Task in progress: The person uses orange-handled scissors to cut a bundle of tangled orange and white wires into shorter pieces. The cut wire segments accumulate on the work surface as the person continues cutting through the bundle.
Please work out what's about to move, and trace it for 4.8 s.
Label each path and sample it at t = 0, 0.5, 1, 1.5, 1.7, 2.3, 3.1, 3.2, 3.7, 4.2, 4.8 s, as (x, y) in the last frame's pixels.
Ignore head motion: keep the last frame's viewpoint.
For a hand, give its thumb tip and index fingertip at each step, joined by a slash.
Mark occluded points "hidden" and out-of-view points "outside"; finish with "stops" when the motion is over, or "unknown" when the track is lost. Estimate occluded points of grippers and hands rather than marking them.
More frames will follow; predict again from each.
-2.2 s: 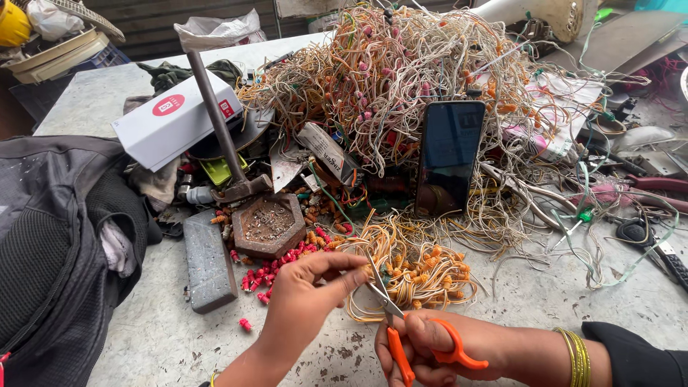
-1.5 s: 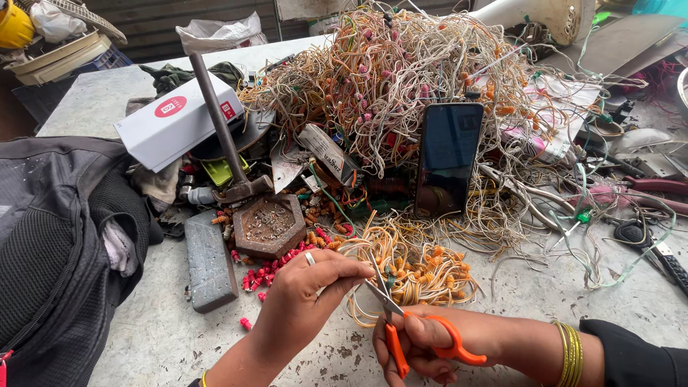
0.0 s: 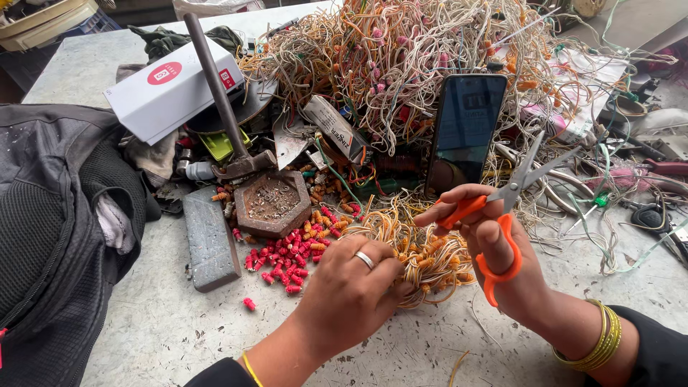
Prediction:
orange-handled scissors: (500, 210) (479, 229) (457, 249) (406, 296) (410, 296) (412, 293) (408, 299) (409, 300) (408, 312) (408, 298) (412, 301)
small bundle of orange and white wires: (414, 253) (399, 247) (397, 255) (395, 247) (403, 247) (411, 249) (403, 253) (404, 254) (397, 250) (407, 253) (401, 256)
left hand: (407, 288)/(398, 267) (415, 290)/(419, 273) (376, 243)/(379, 232) (361, 236)/(363, 225) (367, 241)/(366, 230) (382, 260)/(382, 247) (367, 279)/(361, 262) (365, 275)/(361, 266) (356, 249)/(353, 241) (369, 262)/(369, 246) (366, 257)/(368, 247)
right hand: (492, 226)/(448, 196) (469, 261)/(427, 211) (431, 296)/(409, 229) (412, 297)/(394, 329) (413, 303)/(397, 330) (407, 299)/(404, 327) (400, 309)/(397, 333) (410, 310)/(407, 338) (424, 311)/(409, 362) (416, 294)/(406, 336) (403, 329)/(419, 330)

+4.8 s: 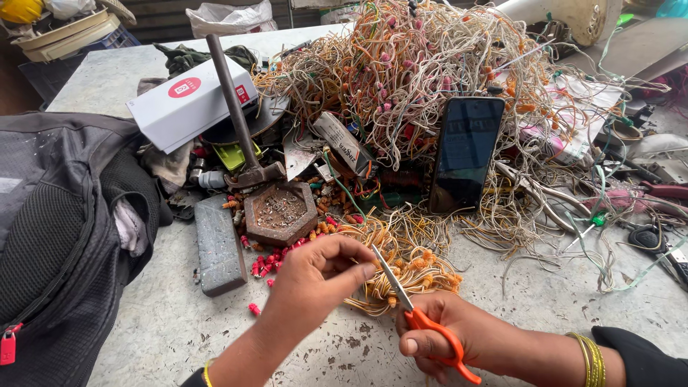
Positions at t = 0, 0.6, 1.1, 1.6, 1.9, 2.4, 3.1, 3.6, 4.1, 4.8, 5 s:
orange-handled scissors: (414, 314) (492, 239) (502, 249) (407, 315) (407, 320) (410, 316) (411, 311) (415, 312) (415, 309) stops
small bundle of orange and white wires: (404, 269) (401, 261) (386, 262) (387, 268) (396, 270) (394, 266) (404, 267) (399, 270) (404, 270) stops
left hand: (370, 268)/(372, 259) (404, 318)/(405, 280) (380, 287)/(371, 281) (357, 252)/(370, 240) (364, 262)/(368, 252) (362, 254)/(364, 244) (387, 284)/(390, 272) (363, 252)/(365, 240) (385, 278)/(385, 263) (378, 279)/(386, 261) (378, 280)/(386, 260)
right hand: (405, 341)/(421, 343) (501, 252)/(447, 243) (499, 283)/(447, 236) (424, 326)/(406, 361) (418, 338)/(401, 367) (413, 333)/(399, 353) (400, 338)/(415, 340) (434, 315)/(413, 363) (455, 298)/(402, 354) (447, 306)/(389, 361) (453, 312)/(389, 360)

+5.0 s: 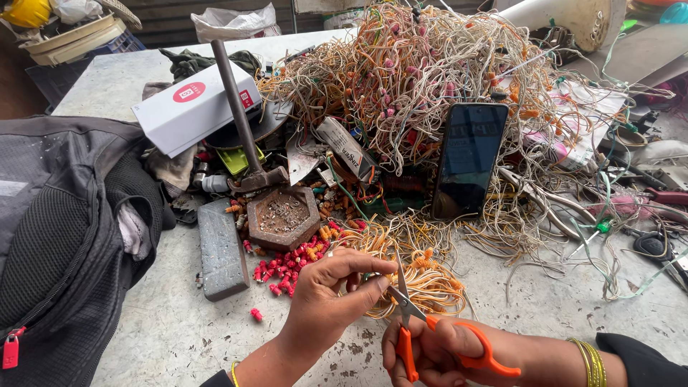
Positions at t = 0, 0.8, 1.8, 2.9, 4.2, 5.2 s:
orange-handled scissors: (415, 318) (422, 323) (495, 252) (416, 321) (420, 320) (425, 306)
small bundle of orange and white wires: (413, 277) (412, 281) (404, 281) (401, 279) (401, 278) (386, 285)
left hand: (383, 287)/(391, 267) (388, 286)/(394, 272) (394, 284)/(408, 259) (375, 264)/(377, 250) (374, 272)/(372, 267) (358, 269)/(357, 257)
right hand: (459, 322)/(393, 369) (416, 339)/(431, 357) (527, 262)/(456, 269) (413, 347)/(415, 348) (450, 313)/(422, 372) (428, 311)/(423, 345)

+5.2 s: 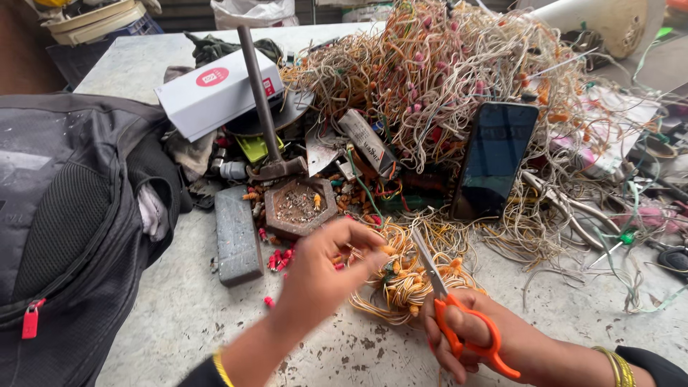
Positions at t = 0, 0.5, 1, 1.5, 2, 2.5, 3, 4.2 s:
orange-handled scissors: (446, 301) (514, 250) (530, 257) (485, 276) (444, 314) (446, 311) (446, 302) (452, 308)
small bundle of orange and white wires: (409, 277) (429, 279) (436, 274) (423, 276) (413, 274) (410, 276) (405, 277) (435, 281)
left hand: (381, 259)/(380, 248) (403, 268)/(418, 253) (443, 283)/(459, 259) (424, 267)/(428, 256) (389, 249)/(393, 233) (407, 269)/(411, 258) (387, 252)/(391, 240) (413, 287)/(416, 277)
right hand: (451, 307)/(441, 340) (534, 263)/(477, 271) (544, 278)/(483, 268) (502, 316)/(448, 293) (435, 352)/(439, 339) (440, 336)/(438, 339) (438, 319)/(449, 334) (494, 291)/(442, 359)

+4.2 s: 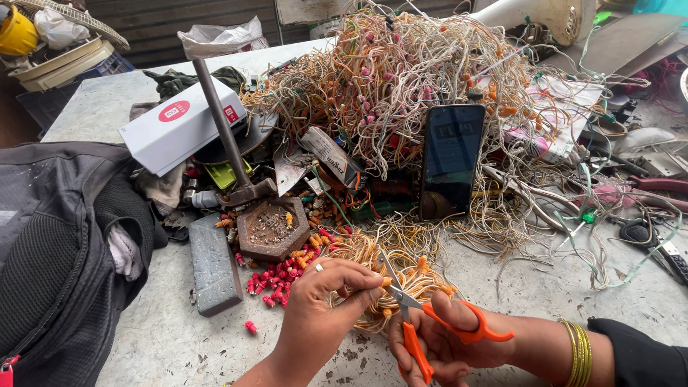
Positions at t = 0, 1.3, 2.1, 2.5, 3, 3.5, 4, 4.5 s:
orange-handled scissors: (414, 310) hidden (411, 314) (415, 314) (417, 324) (412, 312) stops
small bundle of orange and white wires: (396, 285) (411, 286) (384, 274) (389, 278) (388, 276) (385, 287) stops
left hand: (376, 294)/(377, 283) (419, 284)/(420, 246) (359, 255)/(362, 241) (381, 279)/(384, 266) (384, 281)/(387, 268) (360, 266)/(364, 255) (376, 278)/(378, 269) (370, 272)/(374, 263)

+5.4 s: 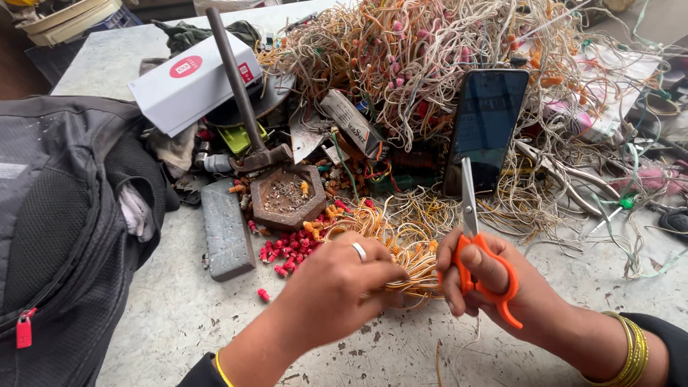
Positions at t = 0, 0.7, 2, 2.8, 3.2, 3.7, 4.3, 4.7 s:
orange-handled scissors: (472, 242) (510, 234) (434, 287) (439, 298) (443, 296) (435, 297) (437, 294) (437, 285)
small bundle of orange and white wires: (392, 256) (388, 213) (391, 270) (425, 274) (437, 272) (430, 269) (411, 269) (394, 254)
left hand: (389, 296)/(399, 277) (369, 250)/(375, 204) (358, 231)/(363, 222) (380, 251)/(382, 235) (403, 281)/(401, 263) (402, 279)/(401, 261) (391, 261)/(393, 246) (325, 231)/(329, 222)
right hand: (472, 246)/(447, 267) (500, 262)/(467, 250) (420, 324)/(410, 303) (481, 322)/(418, 335) (498, 328)/(412, 345) (469, 340)/(425, 344) (429, 324)/(439, 334) (431, 311)/(427, 321)

